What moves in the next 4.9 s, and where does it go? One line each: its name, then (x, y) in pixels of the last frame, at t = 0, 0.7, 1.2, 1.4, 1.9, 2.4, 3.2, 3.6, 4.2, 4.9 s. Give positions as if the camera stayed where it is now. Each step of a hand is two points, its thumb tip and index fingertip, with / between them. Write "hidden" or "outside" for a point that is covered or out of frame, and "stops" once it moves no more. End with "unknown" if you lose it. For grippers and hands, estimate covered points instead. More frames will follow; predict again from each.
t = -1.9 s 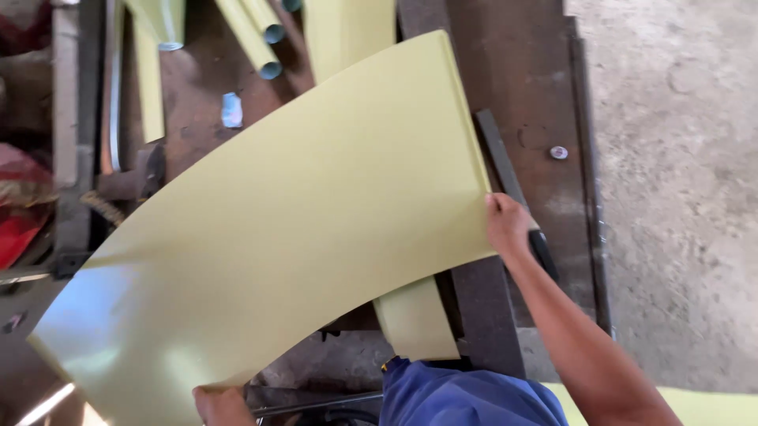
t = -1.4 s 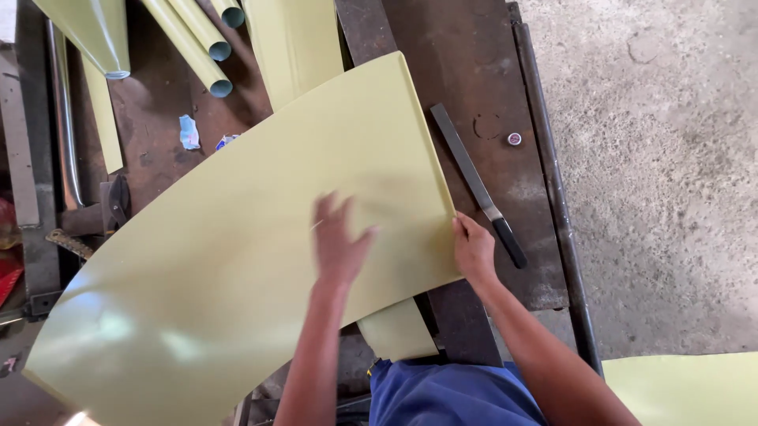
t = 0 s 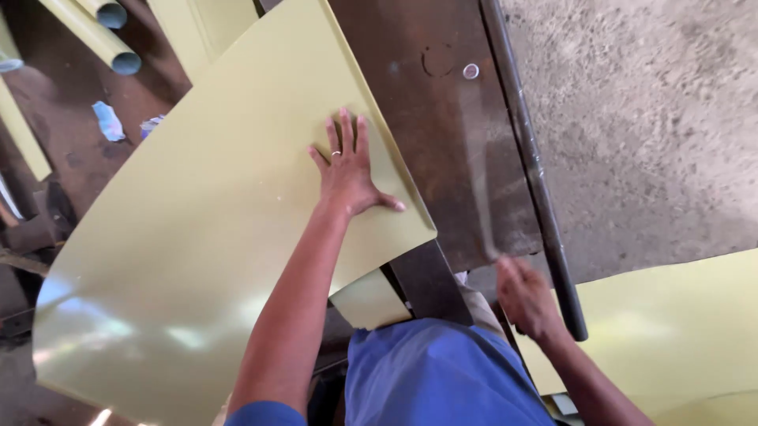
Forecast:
large curved metal sheet, yellow with a gray back: (219, 225) (198, 214) (195, 212) (195, 218) (184, 220) (200, 223) (192, 220) stops
flat metal bar with black handle: (484, 219) (423, 192) (453, 138) (434, 113) (447, 62) (422, 165) (427, 169) (419, 170) stops
left hand: (401, 216)/(357, 118) (392, 213)/(359, 118) (388, 203)/(360, 95) (389, 202)/(360, 96) (387, 205)/(361, 100) (388, 195)/(358, 91) (385, 199)/(353, 94) (384, 197)/(354, 94) (382, 195)/(353, 91) (380, 191)/(350, 88)
right hand: (508, 269)/(506, 292) (444, 223)/(449, 245) (465, 169)/(465, 196) (455, 157)/(459, 190) (446, 121)/(446, 161) (417, 229)/(438, 221) (417, 230)/(436, 224) (411, 231)/(431, 224) stops

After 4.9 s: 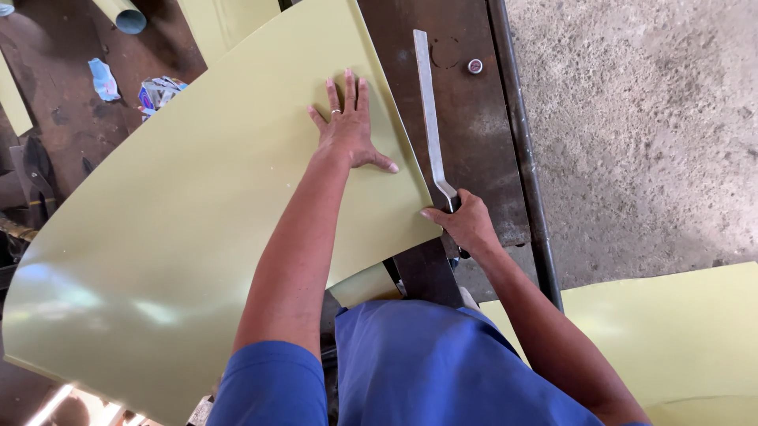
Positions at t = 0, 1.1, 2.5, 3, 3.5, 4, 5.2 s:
large curved metal sheet, yellow with a gray back: (213, 207) (214, 203) (206, 194) (220, 187) (213, 192) (227, 195) (198, 179)
flat metal bar with black handle: (435, 151) (446, 167) (471, 154) (496, 222) (557, 175) hidden (405, 124)
left hand: (393, 175)/(359, 77) (395, 171)/(358, 73) (387, 162)/(361, 63) (387, 158)/(366, 59) (388, 159)/(364, 61) (386, 160)/(362, 61) (388, 164)/(356, 57)
right hand: (425, 214)/(444, 208) (459, 247)/(476, 259) (487, 213)/(490, 224) (506, 276)/(508, 297) (516, 243)/(515, 266) (492, 243)/(492, 263) (432, 155)/(440, 170)

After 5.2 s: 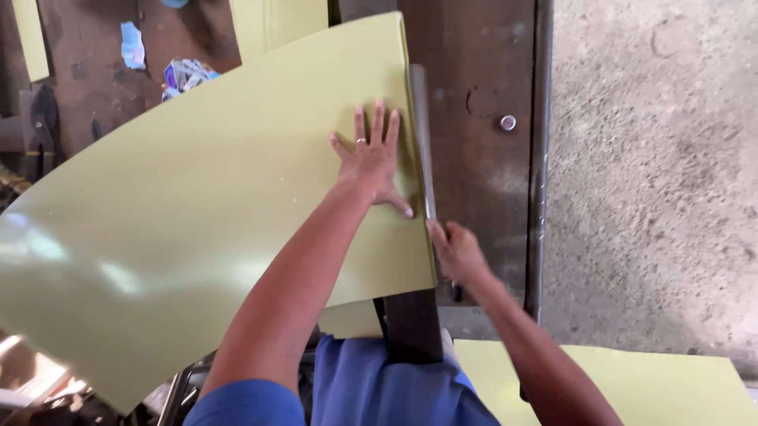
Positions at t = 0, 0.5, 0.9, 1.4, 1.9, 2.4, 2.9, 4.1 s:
large curved metal sheet, yellow with a gray back: (207, 207) (205, 207) (202, 215) (210, 219) (224, 227) (211, 218) (203, 216) (185, 149)
flat metal bar with black handle: (426, 183) (455, 135) (438, 117) (507, 177) (476, 296) (460, 308) (451, 305) (425, 118)
left hand: (406, 221)/(393, 114) (411, 222)/(395, 114) (410, 221)/(393, 114) (410, 218)/(392, 111) (406, 222)/(387, 114) (401, 214)/(378, 109) (402, 212)/(378, 106) (179, 242)/(167, 245)
right hand: (449, 219)/(453, 233) (457, 170)/(459, 201) (437, 151)/(441, 182) (477, 233)/(480, 257) (480, 344)/(484, 359) (456, 351)/(467, 370) (465, 343)/(473, 367) (410, 151)/(425, 160)

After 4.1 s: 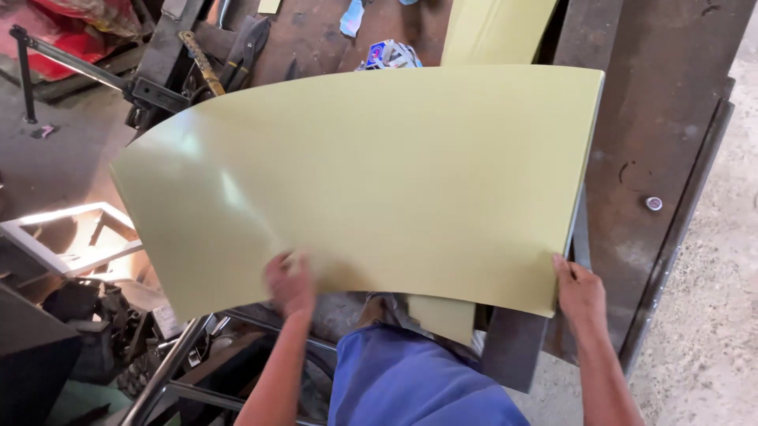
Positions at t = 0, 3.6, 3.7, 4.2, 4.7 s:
large curved metal sheet, yellow with a gray back: (355, 183) (554, 228) (501, 192) (380, 98) (353, 105)
left hand: (307, 259)/(293, 257) (457, 61)/(447, 81) (412, 14)/(414, 24) (210, 161)/(201, 163) (228, 194)/(215, 222)
right hand: (558, 260)/(562, 271) (683, 258)/(685, 279) (640, 245)/(643, 268) (446, 193)/(445, 221) (440, 198)/(440, 226)

